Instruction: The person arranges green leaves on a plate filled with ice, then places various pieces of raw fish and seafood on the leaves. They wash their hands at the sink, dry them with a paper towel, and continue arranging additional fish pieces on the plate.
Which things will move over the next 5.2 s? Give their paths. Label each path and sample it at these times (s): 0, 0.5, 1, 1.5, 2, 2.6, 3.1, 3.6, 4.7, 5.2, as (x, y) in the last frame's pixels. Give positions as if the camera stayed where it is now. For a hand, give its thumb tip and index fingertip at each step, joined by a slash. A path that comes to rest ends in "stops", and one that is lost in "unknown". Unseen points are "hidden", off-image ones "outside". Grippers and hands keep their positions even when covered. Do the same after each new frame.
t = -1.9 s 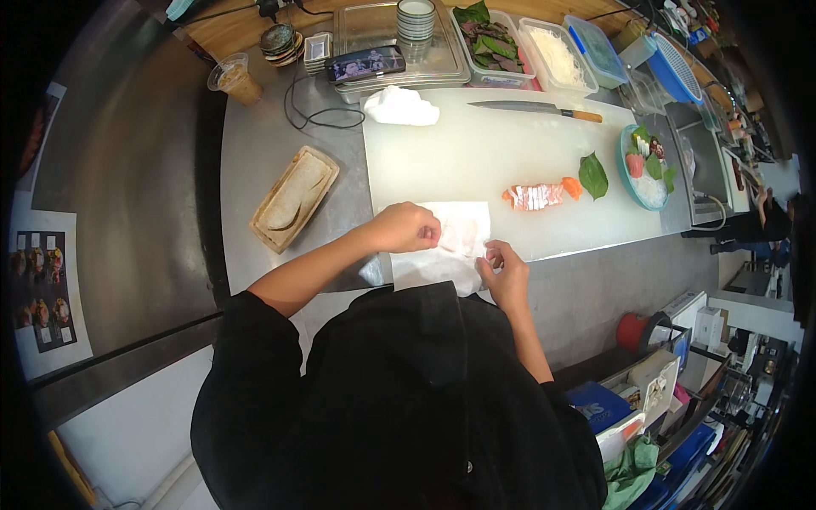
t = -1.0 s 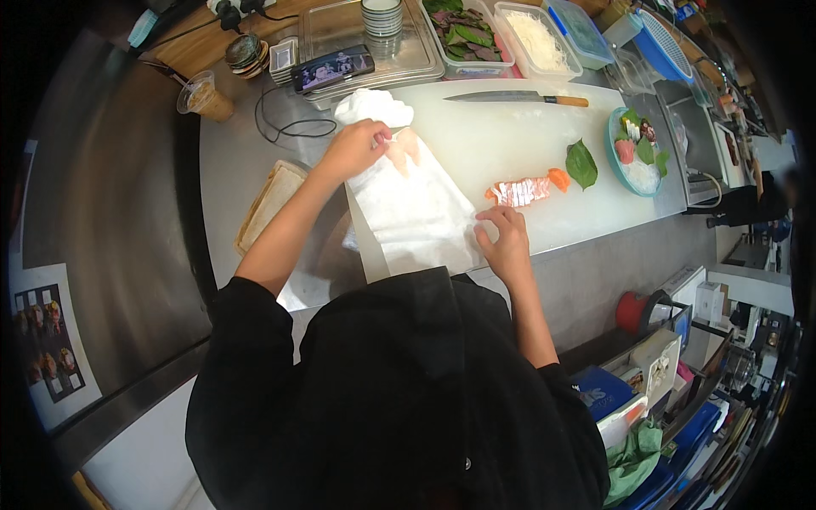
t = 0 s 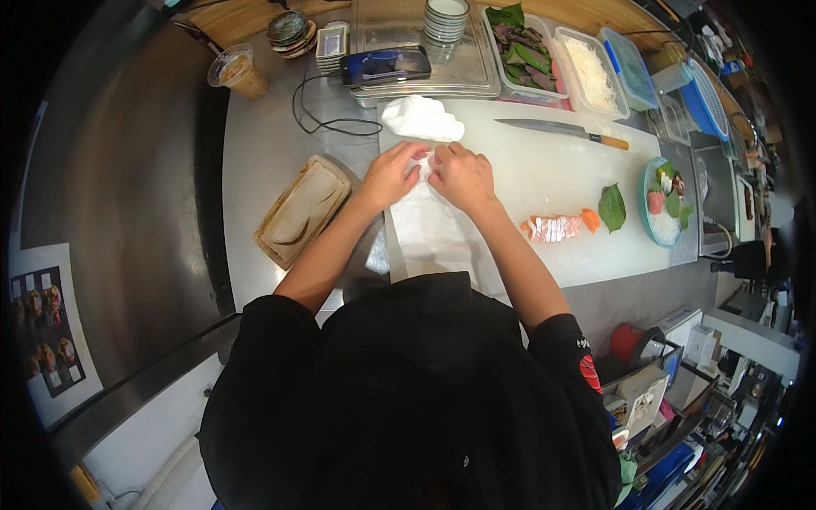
white paper towel sheet: (433, 227) (430, 221) (441, 222) (428, 226) (422, 232) (429, 225) (451, 229) (451, 229) (451, 229) (444, 237)
pale white fish slice: (432, 161) (445, 155) (497, 160) stops
pale white fish slice: (441, 166) (445, 165) (449, 165) (433, 163) (422, 174) (475, 208) (479, 200) (494, 164) stops
left hand: (417, 168)/(426, 147) (419, 169)/(426, 154) (424, 166)/(429, 153) (423, 168)/(421, 165) (411, 165)/(408, 164) (428, 173)/(430, 157) (471, 185)/(472, 183) (485, 156)/(490, 144) (461, 154)/(464, 136) (431, 194)/(432, 174)
right hand: (435, 173)/(439, 161) (449, 164)/(452, 148) (483, 160)/(487, 148) (435, 173)/(442, 158) (427, 185)/(431, 177) (474, 202)/(473, 194) (489, 210)/(494, 195) (499, 172)/(506, 170) (494, 176)/(499, 166) (449, 179)/(452, 164)

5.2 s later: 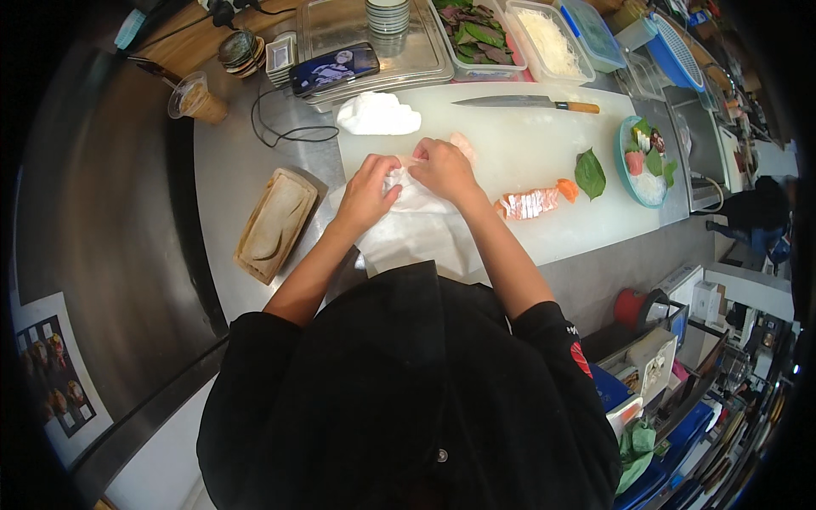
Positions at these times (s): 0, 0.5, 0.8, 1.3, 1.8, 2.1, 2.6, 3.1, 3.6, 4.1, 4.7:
pale white fish slice: (464, 145) (464, 145) (464, 145) (464, 145) (464, 145) (464, 145) (462, 150) (459, 149) (508, 192) (617, 185) (662, 172)
pale white fish slice: (462, 148) (462, 148) (462, 148) (462, 148) (462, 148) (462, 148) (462, 152) (459, 151) (507, 192) (617, 185) (662, 172)
pale white fish slice: (408, 161) (446, 152) (446, 149) (455, 182) (463, 149) (459, 147) (461, 152) (460, 152) (511, 194) (623, 186) (668, 173)
left hand: (398, 188)/(397, 168) (396, 185)/(397, 170) (444, 163)/(438, 146) (447, 180)/(449, 172) (453, 138)/(452, 133) (448, 127)/(449, 125) (451, 146)/(456, 124) (452, 159)/(457, 145) (501, 180)/(501, 168) (608, 176)/(611, 166) (656, 167)/(653, 160)
right hand: (415, 170)/(417, 154) (449, 148)/(447, 144) (456, 157)/(461, 150) (463, 198)/(456, 176) (468, 159)/(473, 161) (476, 152)/(481, 153) (515, 430)/(521, 424) (475, 182)/(490, 156) (493, 195)/(504, 179) (607, 188)/(610, 177) (653, 176)/(658, 164)

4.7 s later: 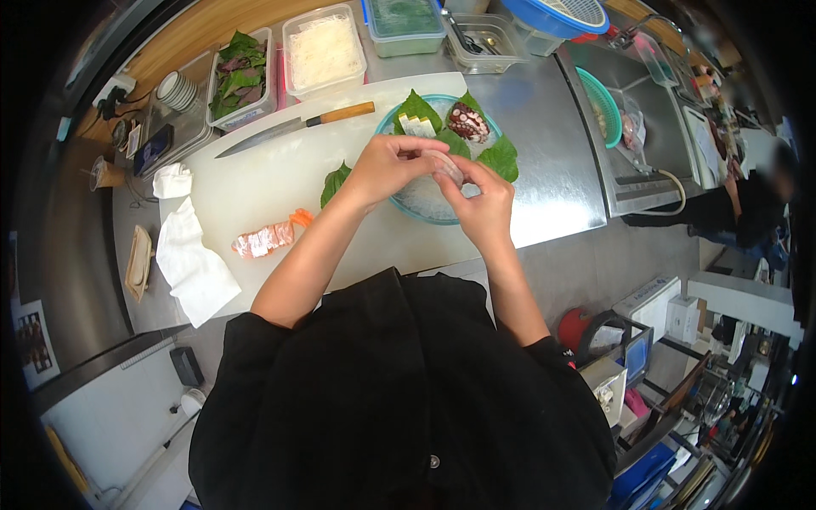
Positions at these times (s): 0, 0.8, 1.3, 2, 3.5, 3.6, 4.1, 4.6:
pale white fish slice: (445, 166) (453, 163) (437, 186) (446, 154) hidden hidden hidden (445, 158)
pale white fish slice: (445, 166) (453, 163) (436, 187) (446, 154) hidden hidden hidden (444, 159)
pale white fish slice: (445, 166) (453, 163) (437, 186) (445, 155) hidden hidden hidden (441, 161)
left hand: (437, 161)/(444, 151) (448, 155)/(453, 137) (435, 191)/(427, 168) (444, 161)/(440, 137) (472, 163)/(486, 142) (469, 155)/(482, 131) (454, 196)/(455, 185) (265, 203)/(261, 186)
right hand: (439, 175)/(448, 155) (444, 176)/(451, 158) (439, 202)/(438, 179) (451, 167)/(463, 164) (505, 171)/(519, 168) (495, 168)/(503, 161) (503, 167)/(498, 154) (325, 235)/(323, 213)

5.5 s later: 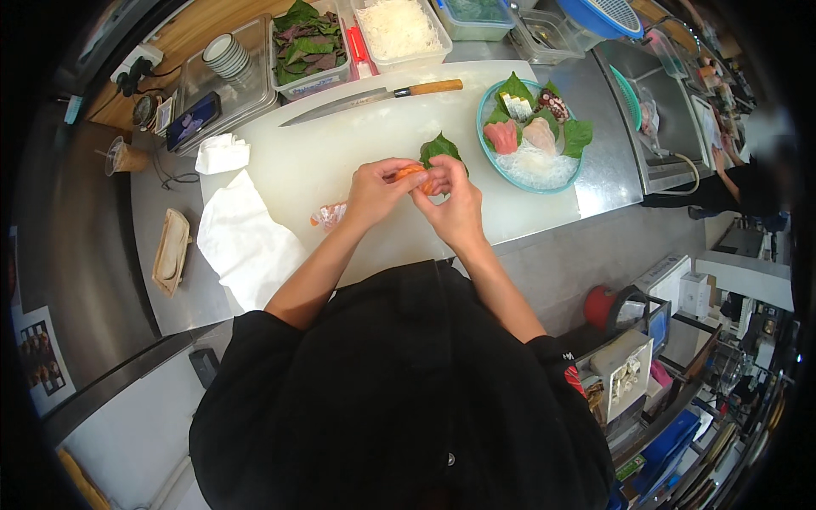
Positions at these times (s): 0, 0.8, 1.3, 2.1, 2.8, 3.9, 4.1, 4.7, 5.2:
orange salmon slices: (413, 173) (453, 213) (460, 212) (475, 203) (588, 155) (570, 142) (571, 143) stops
large green shiso leaf: (440, 152) (427, 164) (356, 139) stops
small green shiso leaf: hidden (444, 152) (444, 161) (421, 162) (448, 154) stops
left hand: (420, 178)/(416, 168) (412, 143)/(417, 137) (434, 157)/(436, 147) (414, 165)/(411, 146) (484, 129)/(489, 113) (551, 145)/(557, 131) (557, 142)/(557, 130) (565, 150)/(560, 133) (556, 137)/(557, 131)
right hand: (414, 189)/(432, 160) (450, 223)/(462, 203) (454, 220)/(462, 203) (467, 217)/(467, 200) (572, 164)/(589, 160) (553, 150)/(568, 142) (554, 155)/(567, 148) (555, 157)/(568, 153) (550, 155)/(562, 147)

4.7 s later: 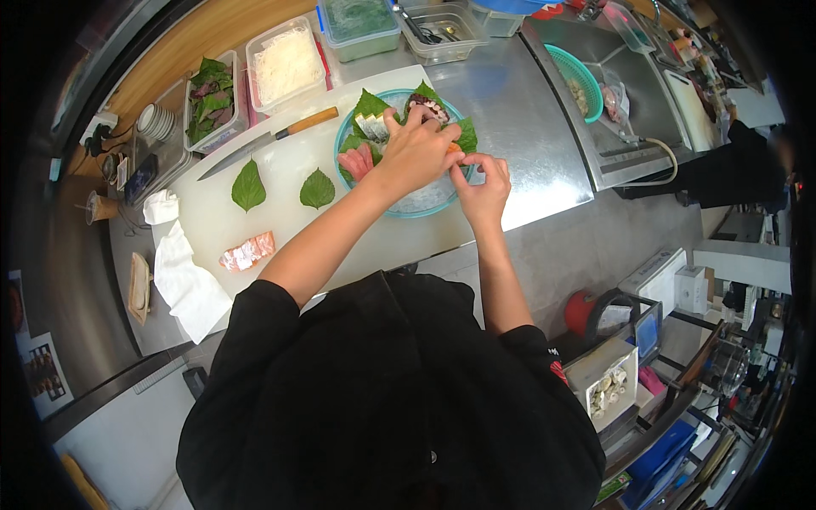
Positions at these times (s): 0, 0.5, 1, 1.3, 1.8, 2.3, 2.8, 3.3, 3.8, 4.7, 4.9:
large green shiso leaf: (249, 186) (249, 186) (249, 186) (249, 186) (249, 186) (249, 186) (249, 182) (394, 180) (393, 164) (386, 169) (386, 169)
left hand: (458, 158)/(451, 139) (445, 145)/(449, 138) (453, 148)/(444, 140) (444, 128)/(440, 120) (387, 194)/(386, 173) (331, 165)/(326, 153) (253, 179)/(245, 178) (385, 186)/(366, 174) (401, 194)/(401, 185) (225, 256)/(223, 237) (230, 263)/(231, 245)
right hand: (452, 167)/(465, 161) (447, 166)/(459, 154) (450, 161)/(465, 149) (453, 162)/(470, 148) (411, 193)/(404, 172) (418, 183)/(412, 171) (397, 173)/(402, 143) (413, 179)/(438, 164) (416, 170)/(429, 157) (343, 235)/(339, 224) (295, 252)/(291, 231)

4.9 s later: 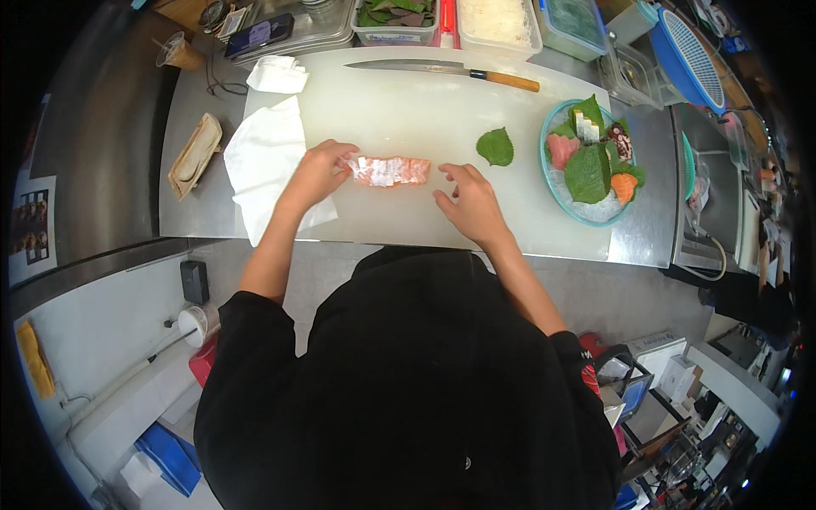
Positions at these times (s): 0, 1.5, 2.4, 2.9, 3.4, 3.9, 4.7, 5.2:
pink-and-silver salmon belly slices: (411, 171) (411, 171) (411, 171) (436, 165) stops
silver-skinned salmon belly slices: (371, 171) (380, 174) (375, 169) (375, 171) (373, 172) (393, 196) (400, 192) (402, 193)
left hand: (344, 171)/(355, 152) (366, 172)/(396, 170) (355, 173)/(388, 156) (359, 171)/(395, 163) (355, 180)/(383, 168) (385, 208)/(396, 174) (404, 199)/(398, 179) (403, 193)/(399, 172)
right hand: (441, 194)/(444, 171) (449, 196)/(465, 170) (394, 182)/(406, 183) (420, 179)/(430, 180) (411, 184)/(427, 182) (394, 216)/(410, 185) (398, 215)/(417, 195) (397, 211)/(415, 204)

